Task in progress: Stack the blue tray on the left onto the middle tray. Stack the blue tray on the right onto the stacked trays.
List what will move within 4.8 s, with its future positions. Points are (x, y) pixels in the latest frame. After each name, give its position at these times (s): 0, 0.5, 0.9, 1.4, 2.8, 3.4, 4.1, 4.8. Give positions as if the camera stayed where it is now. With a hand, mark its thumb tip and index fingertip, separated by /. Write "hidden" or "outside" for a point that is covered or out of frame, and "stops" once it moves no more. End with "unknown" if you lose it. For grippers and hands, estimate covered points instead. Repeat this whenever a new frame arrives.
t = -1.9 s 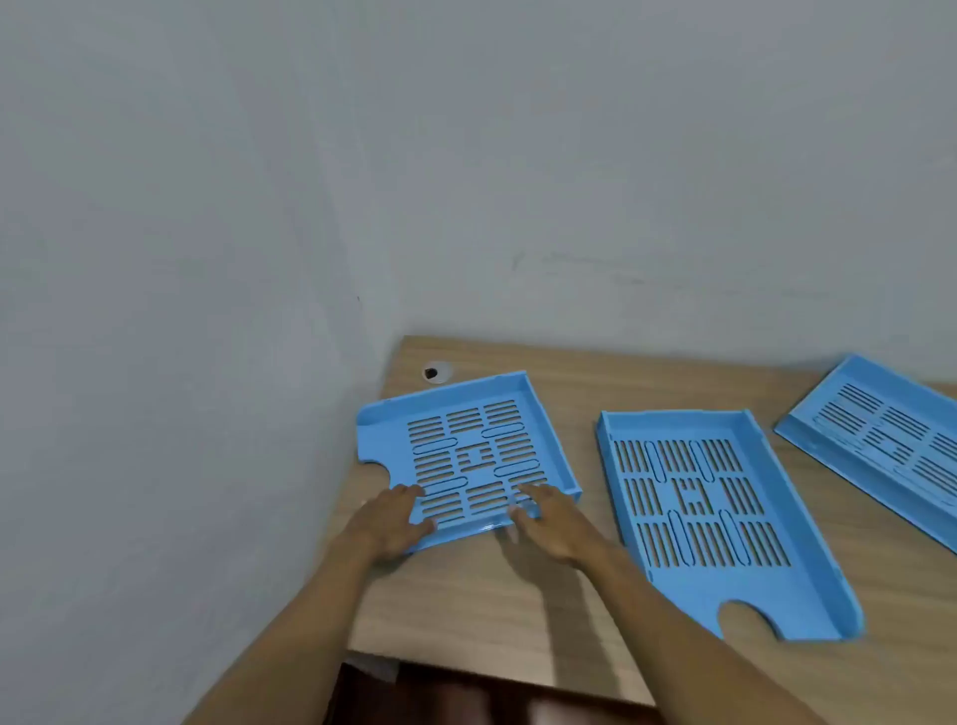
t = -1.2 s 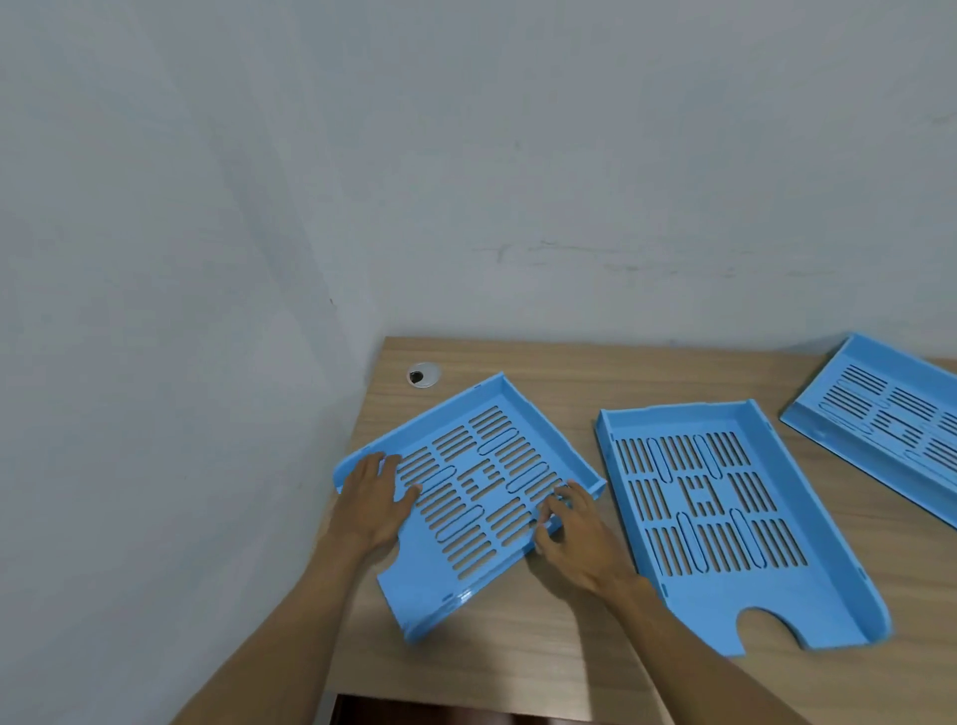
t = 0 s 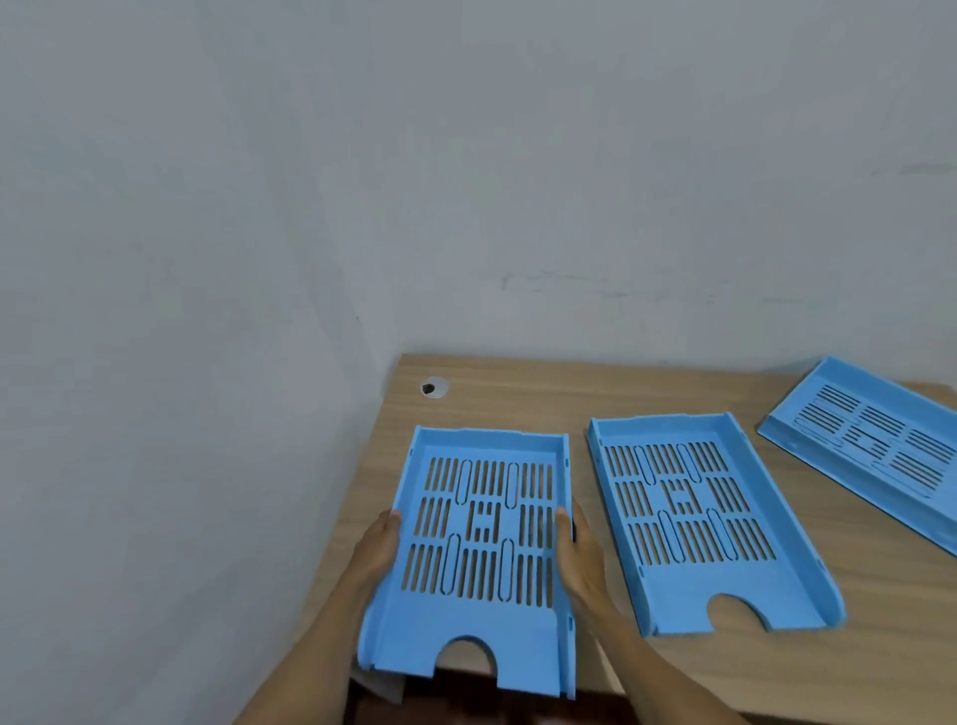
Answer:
blue slotted plastic tray: (480, 546) (539, 451) (670, 449) (731, 497) (706, 489) (712, 496) (704, 480) (703, 491)
left hand: (396, 505)/(414, 521) (443, 420)/(463, 428) (578, 412)/(593, 431) (648, 472)/(649, 474) (636, 467)/(643, 472) (645, 473)/(648, 471) (633, 453)/(639, 451) (807, 378)/(768, 388)
right hand: (560, 509)/(551, 499) (645, 407)/(645, 396) (783, 409)/(769, 399) (826, 461)/(801, 448) (783, 466)/(768, 447) (799, 468)/(772, 472) (791, 456)/(771, 461) (915, 415)/(897, 406)

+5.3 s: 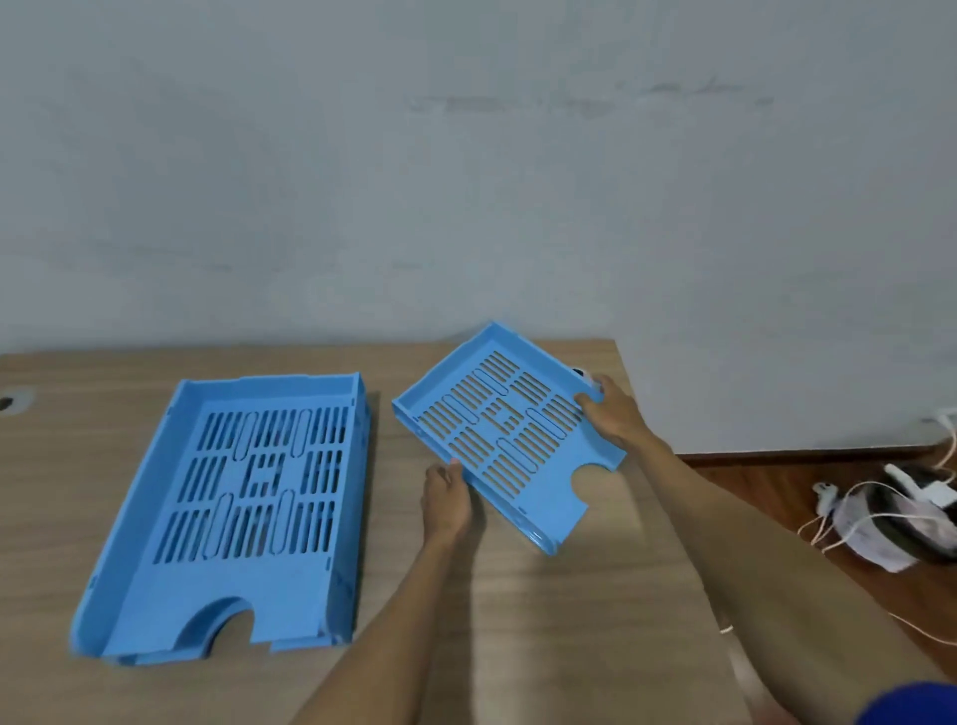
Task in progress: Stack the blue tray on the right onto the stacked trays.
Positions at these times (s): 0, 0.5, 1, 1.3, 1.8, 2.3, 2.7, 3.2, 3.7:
blue slotted plastic tray: (247, 504) (247, 504) (247, 504) (247, 504) (247, 504) (247, 504) (247, 504) (247, 504) (256, 525)
blue slotted plastic tray: (257, 525) (257, 525) (257, 525) (257, 525) (257, 525) (257, 525) (257, 525) (257, 525) (265, 544)
blue slotted plastic tray: (511, 429) (512, 429) (514, 405) (484, 397) (306, 445) (226, 483) (233, 502) (246, 488) (250, 489)
left hand: (452, 461)/(457, 479) (488, 463)/(474, 458) (441, 407)/(441, 392) (382, 387)/(377, 373) (151, 432)/(170, 405) (69, 488)/(100, 460) (84, 510)/(116, 484) (97, 491)/(124, 469) (89, 498)/(109, 478)
right hand: (575, 398)/(591, 380) (589, 390)/(592, 407) (588, 366)/(584, 387) (576, 366)/(558, 384) (396, 426)/(370, 458) (294, 472)/(307, 466) (304, 497)/(312, 488) (312, 478)/(333, 466) (309, 481)/(345, 472)

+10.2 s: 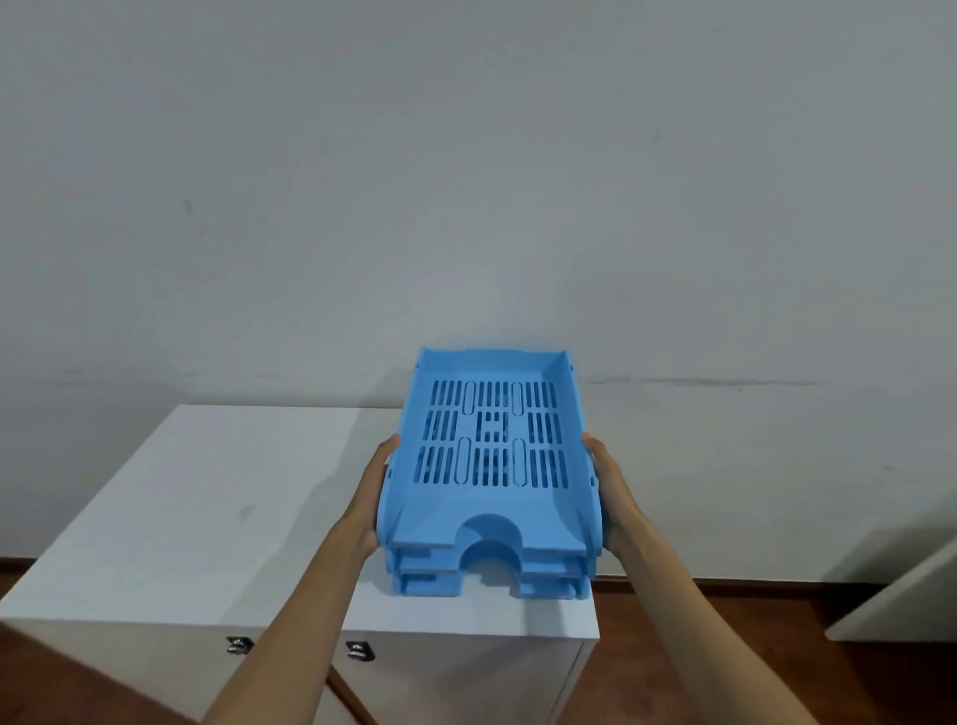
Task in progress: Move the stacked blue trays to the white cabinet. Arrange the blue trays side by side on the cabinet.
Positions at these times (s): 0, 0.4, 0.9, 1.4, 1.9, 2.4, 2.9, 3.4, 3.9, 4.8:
blue slotted plastic tray: (490, 481) (490, 470) (490, 470) (490, 470) (490, 470) (490, 470) (490, 470) (490, 470) (490, 470) (475, 440)
blue slotted plastic tray: (490, 448) (491, 448) (380, 409) (227, 458) (182, 497) (176, 482) (175, 483) (164, 476) stops
left hand: (410, 437)/(439, 455) (406, 441)/(428, 449) (253, 402)/(288, 405) (76, 460)/(107, 460) (52, 510)/(73, 495) (47, 482)/(59, 475) (47, 481)/(66, 473) (120, 429)/(142, 422) (354, 460)/(366, 451) (379, 456)/(391, 444)
right hand: (576, 436)/(557, 462) (566, 439)/(554, 440) (434, 396)/(452, 389) (271, 451)/(294, 434) (215, 491)/(210, 472) (206, 474)/(225, 460) (208, 475)/(225, 462) (260, 422)/(274, 405) (509, 436)/(508, 412) (557, 459)/(537, 463)

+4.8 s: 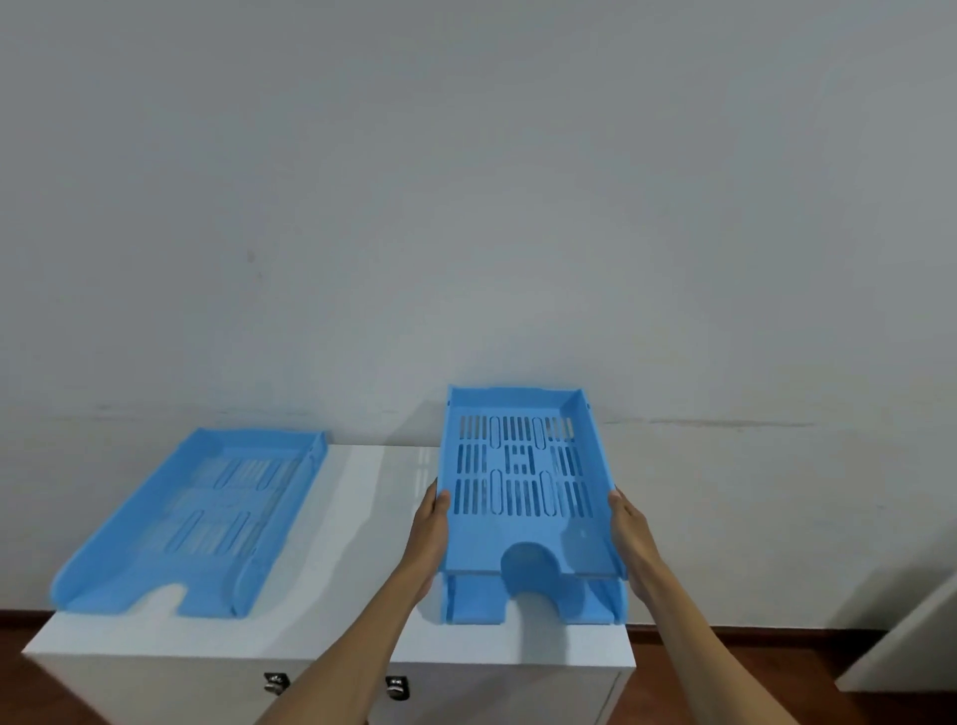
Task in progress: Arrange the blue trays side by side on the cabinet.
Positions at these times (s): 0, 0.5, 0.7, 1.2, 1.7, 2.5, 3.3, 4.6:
blue slotted plastic tray: (520, 480) (399, 467) (365, 491) (368, 522) (367, 542) (372, 523) (374, 507) (374, 505)
left hand: (445, 493)/(453, 482) (300, 487)/(308, 467) (259, 510)/(266, 487) (259, 561)/(256, 524) (262, 570)/(263, 520) (284, 561)/(276, 508) (306, 497)/(285, 463) (302, 508)/(284, 472)
right hand: (610, 496)/(589, 500) (470, 476)/(476, 465) (430, 502)/(434, 490) (421, 528)/(435, 516) (429, 559)/(454, 523) (414, 555)/(439, 509) (413, 507)/(449, 473) (403, 516)/(438, 474)

